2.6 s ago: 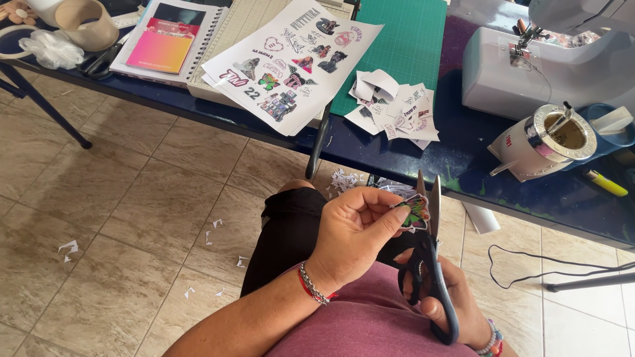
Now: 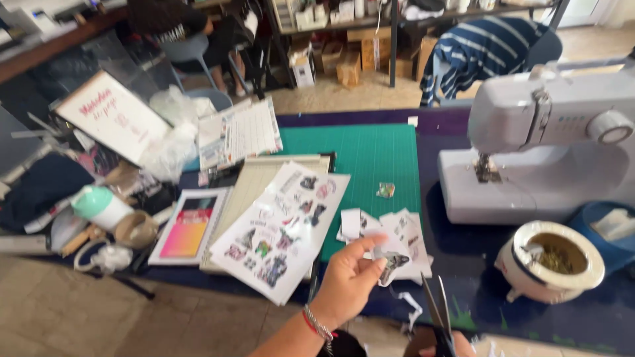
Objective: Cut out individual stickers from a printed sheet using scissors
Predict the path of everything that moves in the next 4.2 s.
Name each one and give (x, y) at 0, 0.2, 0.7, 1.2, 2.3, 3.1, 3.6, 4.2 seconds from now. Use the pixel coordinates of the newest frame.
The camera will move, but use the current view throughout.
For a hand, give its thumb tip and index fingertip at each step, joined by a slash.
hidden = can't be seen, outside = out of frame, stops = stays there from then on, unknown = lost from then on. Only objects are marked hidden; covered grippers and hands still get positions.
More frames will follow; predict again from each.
black-handled scissors: (442, 327) (426, 347) outside outside outside outside outside outside
paper piece with grey figure sticker: (390, 261) (385, 295) (377, 305) (376, 304) (370, 304) (379, 318) (378, 318) (384, 319)
left hand: (384, 261)/(384, 233) (382, 302)/(382, 279) (388, 329)/(373, 294) (388, 329)/(370, 297) (381, 329)/(367, 293) (378, 327)/(372, 305) stops
right hand: (417, 355)/outside outside outside outside outside outside outside outside

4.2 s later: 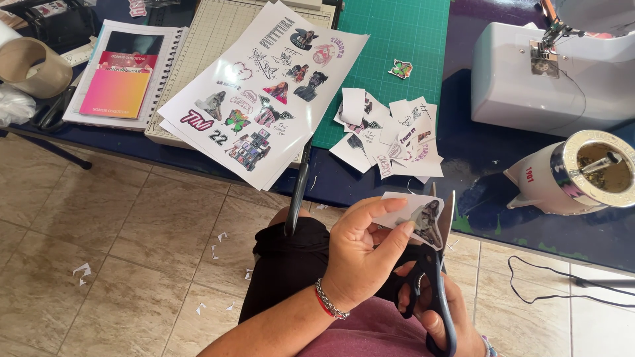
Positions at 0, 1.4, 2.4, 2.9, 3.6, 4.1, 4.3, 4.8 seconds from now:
black-handled scissors: (433, 260) (434, 264) (434, 261) (428, 259) (426, 263) (429, 260) (426, 262) (418, 266)
paper piece with grey figure sticker: (417, 216) (414, 222) (414, 221) (402, 210) (406, 200) (413, 204) (412, 201) (408, 199)
left hand: (408, 226)/(403, 204) (404, 230)/(405, 210) (405, 230)/(407, 217) (401, 224)/(394, 199) (397, 222)/(386, 195) (401, 225)/(392, 197) (394, 221)/(382, 193) (381, 209)/(365, 184)
right hand: (430, 319)/(398, 272) (427, 317)/(400, 273) (427, 315)/(404, 275) (422, 315)/(400, 279) (425, 324)/(398, 279) (430, 320)/(401, 277) (428, 323)/(399, 279) (422, 327)/(395, 286)

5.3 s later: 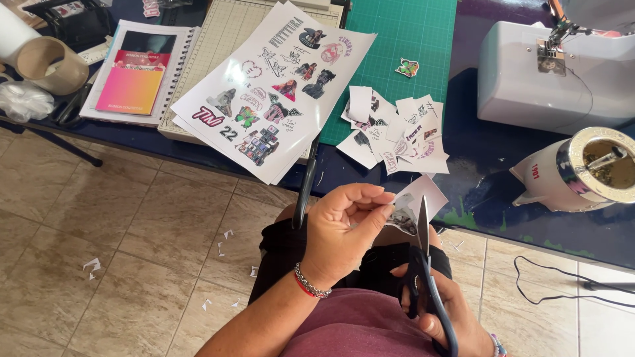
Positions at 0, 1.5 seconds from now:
left hand: (391, 212)/(383, 194) (386, 206)/(372, 186)

